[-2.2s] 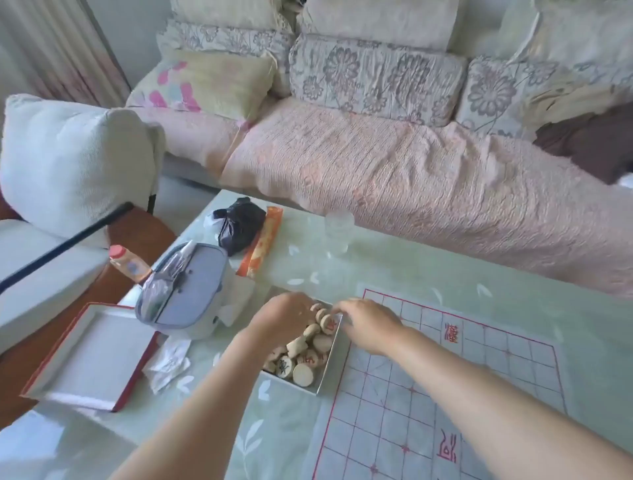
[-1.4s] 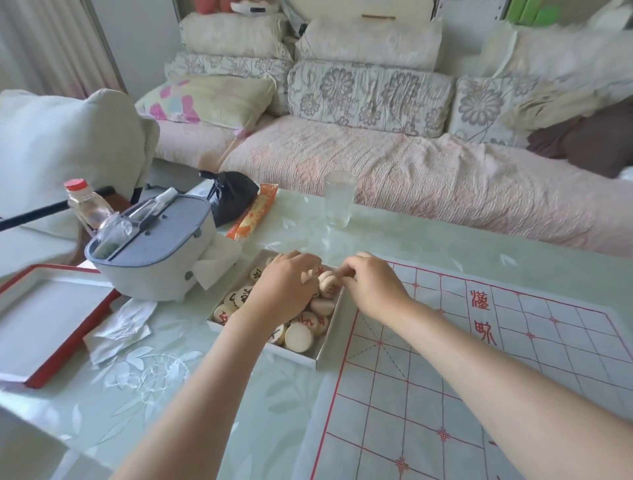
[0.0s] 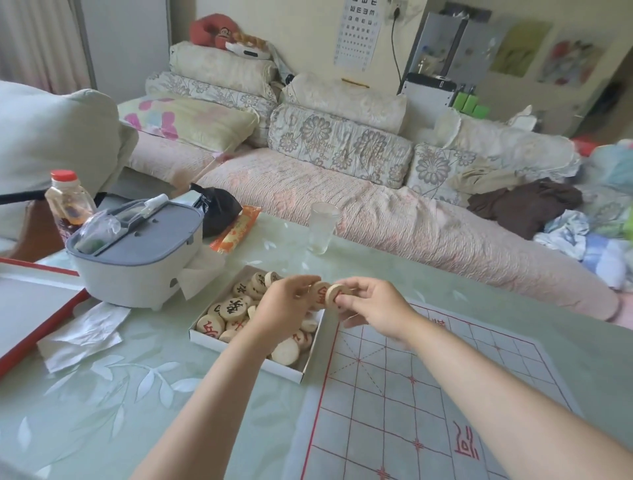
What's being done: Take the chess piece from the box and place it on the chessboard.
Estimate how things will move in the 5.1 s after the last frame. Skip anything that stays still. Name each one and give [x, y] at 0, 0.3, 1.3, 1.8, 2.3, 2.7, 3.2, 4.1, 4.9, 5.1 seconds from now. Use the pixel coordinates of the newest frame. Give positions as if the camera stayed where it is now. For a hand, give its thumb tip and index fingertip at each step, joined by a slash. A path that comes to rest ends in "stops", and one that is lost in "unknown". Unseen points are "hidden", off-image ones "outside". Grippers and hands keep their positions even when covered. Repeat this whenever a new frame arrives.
wooden chess piece, red elephant character: [335, 296] [385, 330] [399, 399] [347, 311] stops
wooden chess piece, red character: [319, 294] [343, 332] [353, 382] [315, 320] [312, 303] [311, 292] [355, 289] hidden hidden [346, 295]
wooden chess piece, black elephant character: hidden hidden hidden hidden hidden hidden hidden hidden [272, 318] [258, 320]
left hand: [311, 293]/[317, 278] [339, 321]/[354, 315] [362, 405]/[364, 366] [317, 325]/[321, 304] [316, 314]/[310, 286] [319, 302]/[312, 271] [306, 338]/[305, 331] [301, 310]/[297, 308] [268, 312]/[288, 298] [247, 312]/[278, 299]
right hand: [338, 301]/[334, 289] [384, 342]/[377, 320] [392, 403]/[400, 391] [339, 308]/[349, 312] [322, 291]/[320, 297] [307, 291]/[314, 286] [348, 293]/[359, 290] [324, 305]/[311, 304] [294, 310]/[293, 299] [292, 345]/[290, 337]

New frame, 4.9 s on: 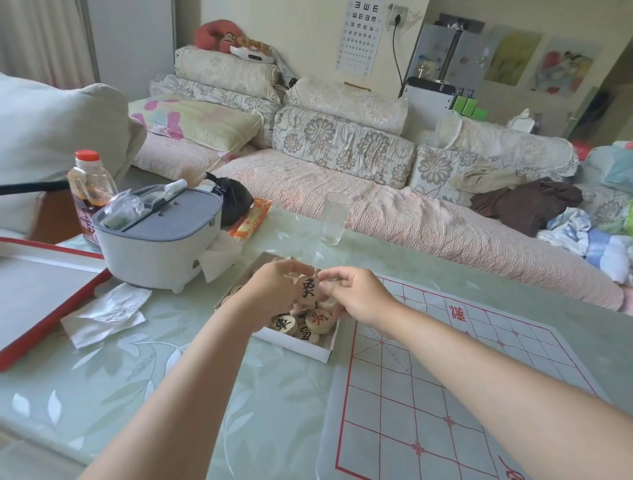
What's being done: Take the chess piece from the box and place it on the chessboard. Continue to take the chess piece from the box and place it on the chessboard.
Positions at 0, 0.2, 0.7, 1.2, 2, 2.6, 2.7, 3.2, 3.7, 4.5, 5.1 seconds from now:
wooden chess piece, black elephant character: [307, 287] [291, 290] [311, 292] [395, 339] [464, 377] [579, 435] [612, 453] outside outside stops
wooden chess piece, red soldier character: [319, 320] [317, 321] [339, 313] [452, 356] [460, 420] stops
wooden chess piece, black general character: hidden hidden hidden hidden hidden hidden hidden hidden hidden [278, 302] [297, 299]
left hand: [295, 289]/[314, 275] [273, 289]/[303, 277] [320, 299]/[314, 276] [407, 350]/[410, 323] [484, 395]/[467, 359] [484, 439]/[490, 424] [481, 437]/[489, 423] [477, 435]/[487, 422] [431, 388]/[435, 373] [271, 307]/[282, 310] [294, 285]/[301, 275]
right hand: [320, 287]/[318, 278] [317, 324]/[316, 316] [330, 322]/[333, 313] [443, 358]/[444, 346] [476, 402]/[479, 386] [587, 443]/[598, 439] [619, 461]/outside outside [486, 400]/[475, 384] [293, 305]/[307, 297] [300, 310]/[309, 286]

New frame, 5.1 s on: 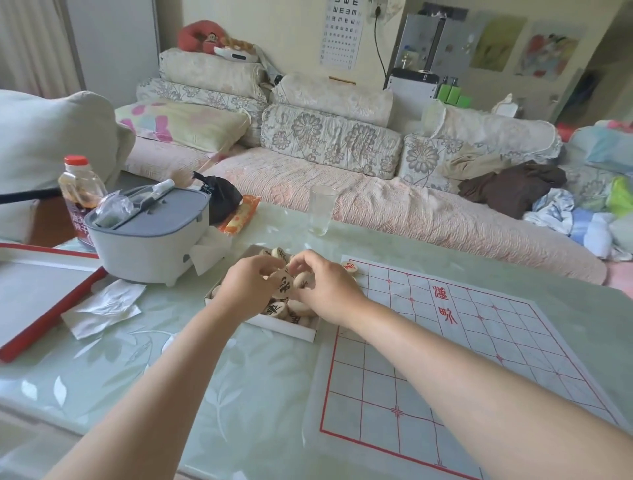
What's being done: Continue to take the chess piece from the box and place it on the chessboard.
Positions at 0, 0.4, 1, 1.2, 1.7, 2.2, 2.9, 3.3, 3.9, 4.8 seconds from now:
wooden chess piece, black general character: [282, 284] [276, 291] [285, 294] [305, 288] [465, 333] [584, 375] [618, 374] [614, 376] [603, 376] [586, 376]
wooden chess piece, black advisor character: hidden [298, 302] [305, 303] [322, 295] [506, 341] [626, 392] [610, 410] stops
left hand: [278, 271]/[284, 261] [270, 276]/[280, 272] [279, 278]/[293, 280] [297, 277]/[309, 273] [457, 336]/[467, 321] [586, 365]/[585, 360] [618, 371]/[606, 368] [569, 383]/[556, 360] [529, 348]/[518, 333] [281, 289]/[288, 271]
right hand: [284, 292]/[292, 271] [301, 300]/[294, 288] [303, 310]/[301, 293] [314, 303]/[318, 281] [506, 343]/[514, 341] [620, 394]/outside [609, 381]/[618, 368] [607, 370]/[614, 371] [572, 356]/[566, 357] [313, 288]/[304, 279]

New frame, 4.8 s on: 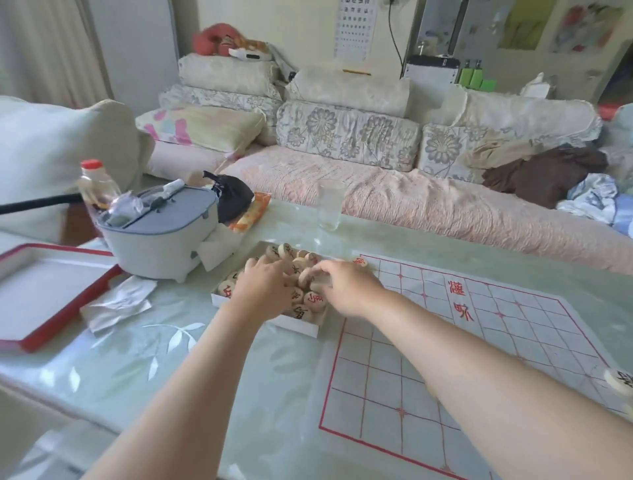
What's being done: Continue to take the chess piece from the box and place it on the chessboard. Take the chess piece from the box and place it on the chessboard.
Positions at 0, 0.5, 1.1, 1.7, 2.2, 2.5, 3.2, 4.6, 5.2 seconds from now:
wooden chess piece, red soldier character: hidden hidden [296, 270] [295, 279] [331, 286] [333, 293] [336, 303] hidden [431, 330]
wooden chess piece, red horse character: [315, 299] [315, 299] [315, 299] [314, 295] [386, 276] [354, 317] [332, 382] stops
left hand: [284, 284]/[292, 266] [275, 279]/[286, 260] [288, 268]/[291, 254] [282, 271]/[289, 262] [328, 281]/[336, 272] [330, 284]/[333, 275] [335, 310]/[332, 295] [299, 281]/[312, 270] [239, 278]/[251, 259]
right hand: [316, 283]/[307, 274] [297, 266]/[299, 268] [313, 278]/[308, 272] [309, 300]/[307, 283] [376, 283]/[387, 268] [346, 317]/[354, 311] [344, 339]/[345, 330] [365, 291]/[358, 291] [267, 280]/[272, 272]

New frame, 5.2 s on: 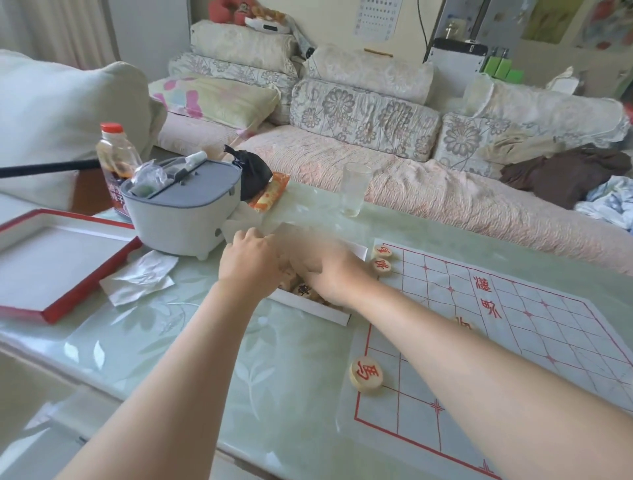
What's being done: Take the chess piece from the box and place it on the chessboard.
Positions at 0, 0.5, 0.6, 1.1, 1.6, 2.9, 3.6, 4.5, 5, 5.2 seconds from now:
wooden chess piece, black advisor character: hidden hidden hidden [289, 253] [279, 259] [560, 402] [567, 379] [563, 316] [611, 331] [631, 354]
wooden chess piece, black chariot character: hidden [305, 289] [305, 289] [305, 289] [309, 290] [605, 424] outside [590, 301] stops
left hand: [269, 259]/[280, 241] [271, 249]/[282, 231] [280, 238]/[287, 225] [283, 258]/[290, 242] [267, 251]/[278, 237] [562, 387]/[581, 387] [593, 395]/[579, 361] [580, 325]/[568, 299] outside/[629, 319] outside
right hand: [297, 264]/[300, 256] [311, 261]/[299, 254] [309, 263]/[297, 256] [309, 263]/[299, 244] [312, 291]/[303, 279] [606, 415]/[605, 411] outside [592, 301]/[592, 299] [618, 325]/[610, 325] outside

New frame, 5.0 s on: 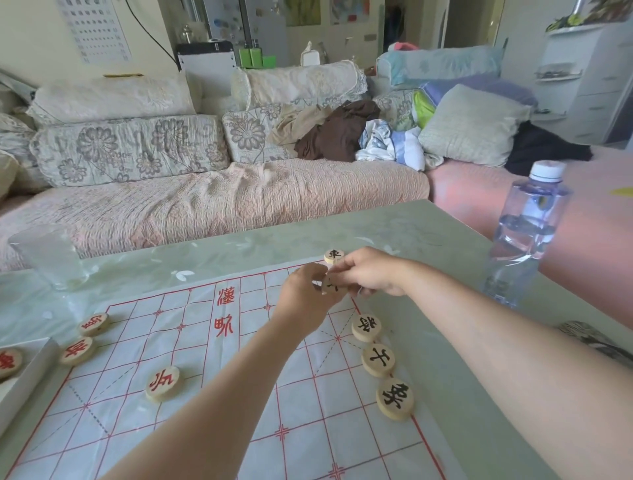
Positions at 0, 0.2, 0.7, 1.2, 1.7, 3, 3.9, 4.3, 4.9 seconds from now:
wooden chess piece, black advisor character: [331, 286] [354, 298] [355, 306] stops
wooden chess piece, red advisor character: hidden hidden hidden hidden hidden hidden outside outside [42, 385]
left hand: [341, 290]/[330, 270] [349, 298]/[344, 279] [340, 297]/[340, 282] [167, 341]/[172, 319] outside outside outside outside outside
right hand: [328, 280]/[328, 281] [349, 291]/[349, 293] [349, 285]/[347, 291] [178, 344]/[174, 346] outside outside outside outside [25, 399]/[49, 371]

